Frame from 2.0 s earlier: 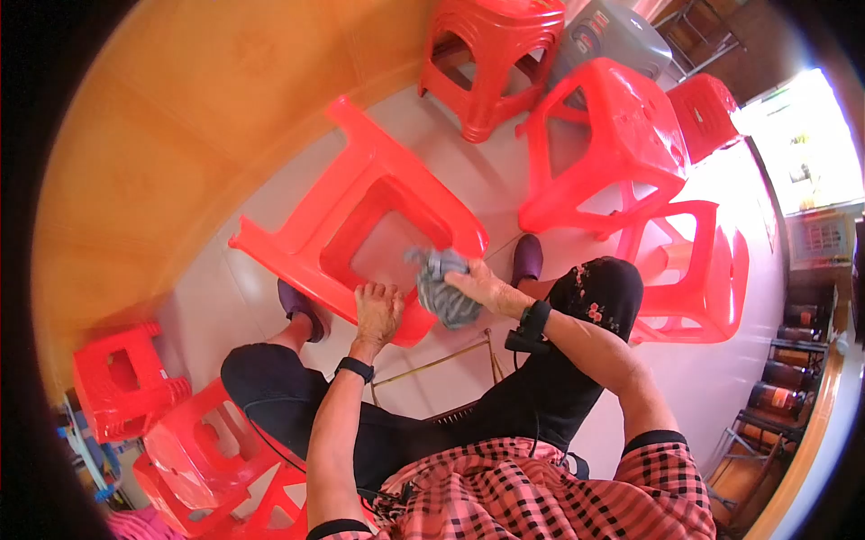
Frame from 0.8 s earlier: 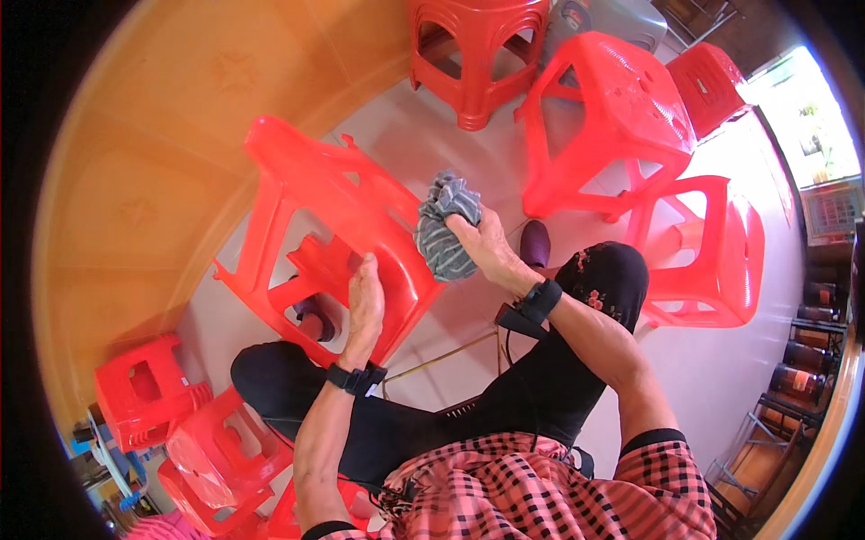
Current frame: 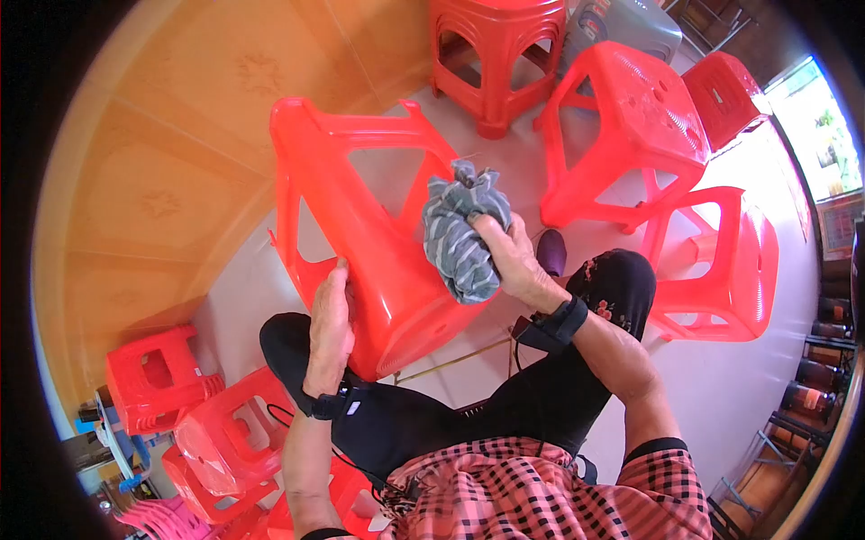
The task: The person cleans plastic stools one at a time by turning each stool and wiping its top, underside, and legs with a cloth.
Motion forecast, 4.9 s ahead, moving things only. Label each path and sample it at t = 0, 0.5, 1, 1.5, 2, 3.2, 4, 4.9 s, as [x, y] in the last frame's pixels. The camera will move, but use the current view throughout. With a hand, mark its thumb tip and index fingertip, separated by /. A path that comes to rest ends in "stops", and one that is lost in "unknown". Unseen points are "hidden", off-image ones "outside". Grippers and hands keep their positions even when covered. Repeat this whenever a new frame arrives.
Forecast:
red plastic stool: [368, 236] [363, 224] [360, 233] [366, 240] [368, 238] [382, 228] [387, 220] [389, 220]
gray striped cloth: [464, 234] [446, 251] [384, 199] [323, 129] [398, 246] [476, 270] [384, 318] [418, 316]
left hand: [337, 262]/[356, 254] [374, 271]/[392, 268] [404, 293]/[422, 305] [408, 296]/[429, 305] [409, 292]/[426, 306] [356, 295]/[368, 289] [345, 294]/[358, 287] [354, 272]/[329, 261]
right hand: [474, 215]/[457, 212] [453, 261]/[443, 235] [375, 191]/[378, 177] [317, 116]/[325, 114] [401, 254]/[408, 227] [479, 259]/[484, 250] [410, 335]/[407, 307] [431, 323]/[429, 293]

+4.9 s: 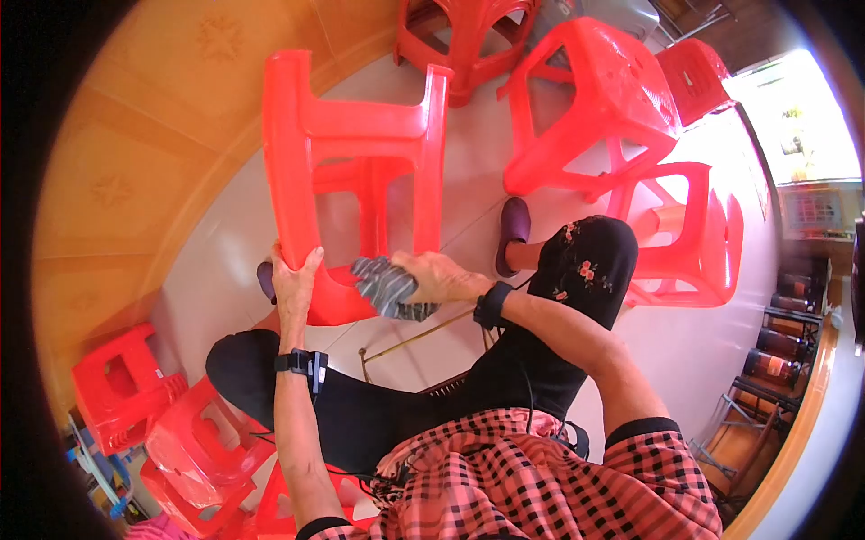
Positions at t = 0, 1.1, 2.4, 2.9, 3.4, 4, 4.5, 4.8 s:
red plastic stool: [354, 186] [376, 181] [367, 193] [374, 196] [359, 184] [345, 186] [337, 186] [353, 185]
gray striped cloth: [389, 288] [422, 281] [337, 100] [371, 138] [503, 203] [282, 139] [374, 43] [417, 51]
left hand: [318, 245]/[290, 235] [333, 245]/[305, 225] [347, 247]/[307, 225] [345, 244]/[308, 224] [322, 245]/[295, 224] [321, 245]/[298, 228] [322, 249]/[298, 230] [329, 250]/[302, 227]
right hand: [403, 294]/[400, 262] [424, 280]/[430, 253] [334, 107]/[344, 77] [385, 161]/[383, 135] [493, 186]/[497, 167] [291, 130]/[287, 108] [378, 45]/[404, 32] [410, 36]/[431, 29]

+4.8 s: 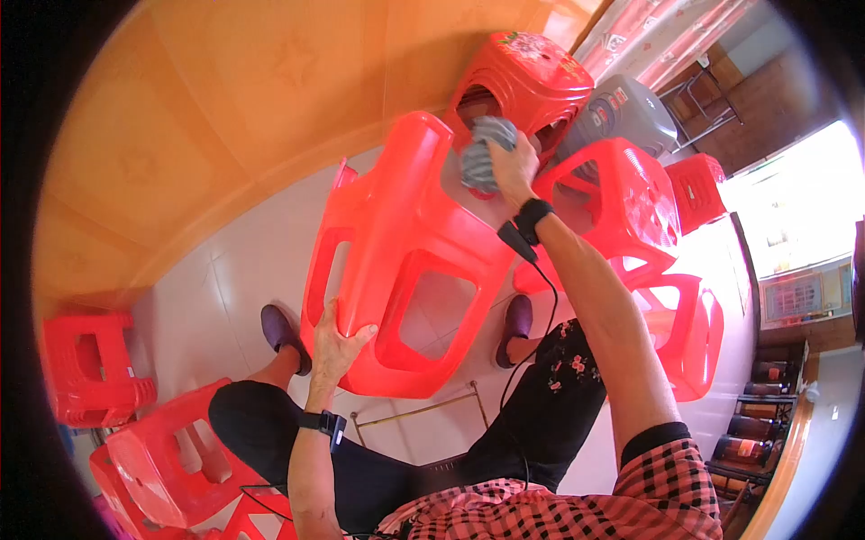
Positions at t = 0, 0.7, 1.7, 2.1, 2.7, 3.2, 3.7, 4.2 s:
red plastic stool: [406, 267] [419, 274] [411, 275] [385, 265] [361, 270] [366, 270] [379, 266] [371, 265]
gray striped cloth: [485, 153] [448, 146] [411, 183] [423, 321] [436, 166] [440, 215] [509, 175] [456, 197]
left hand: [372, 324]/[345, 293] [378, 329]/[355, 294] [367, 321]/[345, 291] [329, 313]/[317, 295] [310, 312]/[301, 301] [308, 305]/[300, 298] stops
right hand: [485, 137]/[501, 134] [451, 169]/[468, 151] [413, 207]/[424, 189] [430, 309]/[427, 290] [430, 172]/[444, 162] [437, 235]/[444, 224] [525, 163]/[515, 152] [459, 171]/[465, 166]

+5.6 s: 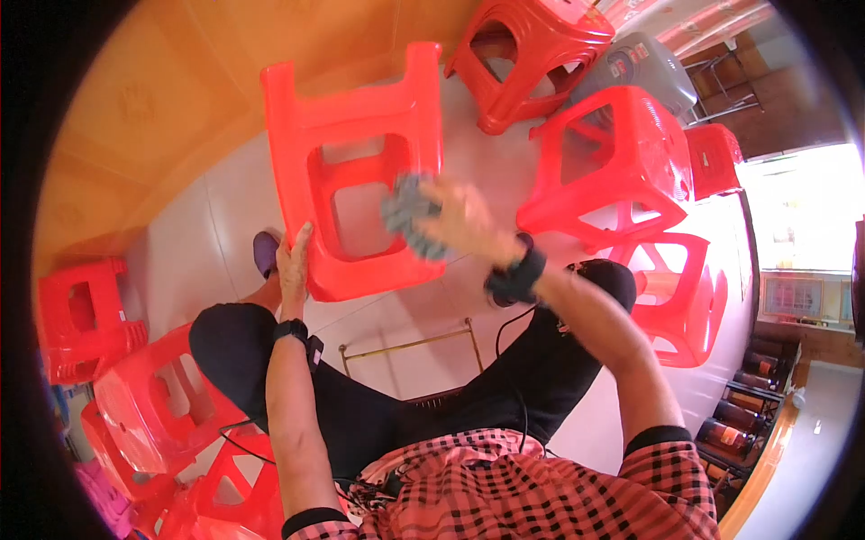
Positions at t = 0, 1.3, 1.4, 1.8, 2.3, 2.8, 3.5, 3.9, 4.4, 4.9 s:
red plastic stool: [358, 175] [363, 166] [363, 163] [362, 163] [369, 166] [355, 193] [336, 206] [343, 215] [348, 204] [346, 198]
gray striped cloth: [412, 216] [378, 268] [418, 252] [475, 234] [458, 221] [387, 268] [297, 81] [333, 130] [468, 290] [478, 230]
left hand: [305, 221]/[306, 217] [320, 219]/[316, 221] [323, 217]/[320, 220] [326, 218]/[293, 221] [422, 207]/[420, 223] [369, 273]/[371, 257] [383, 274]/[403, 282] [379, 272]/[397, 288] [378, 258]/[395, 265] [330, 249]/[345, 238]
right hand: [422, 212]/[420, 186] [393, 283]/[386, 272] [424, 263]/[421, 250] [478, 208]/[473, 214] [455, 220]/[466, 205] [403, 286]/[398, 269] [296, 67]/[304, 45] [339, 127]/[348, 105] [465, 289]/[463, 260] [479, 230]/[487, 212]

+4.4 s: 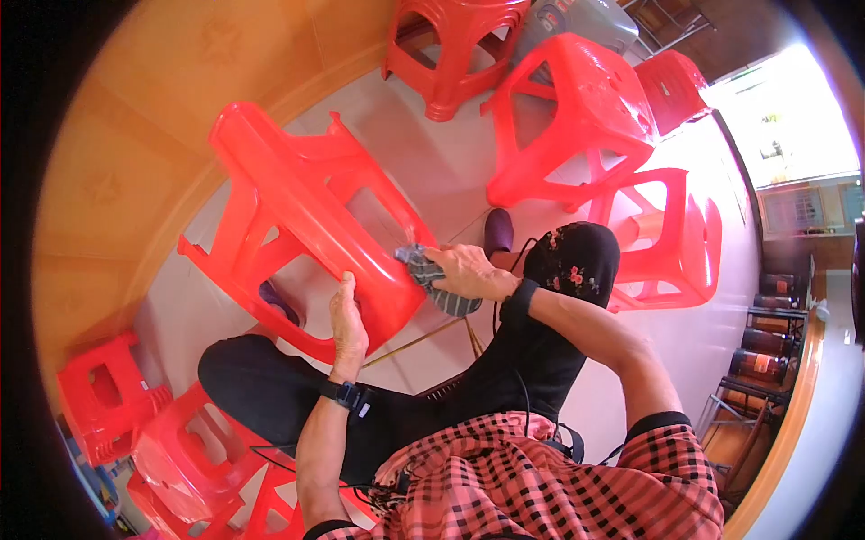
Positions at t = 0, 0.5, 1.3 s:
red plastic stool: [304, 229] [301, 225] [272, 241]
gray striped cloth: [441, 279] [442, 218] [373, 279]
left hand: [344, 271]/[363, 273] [297, 274]/[311, 261] [337, 264]/[352, 265]
right hand: [437, 278]/[429, 252] [444, 217]/[447, 198] [370, 266]/[354, 249]

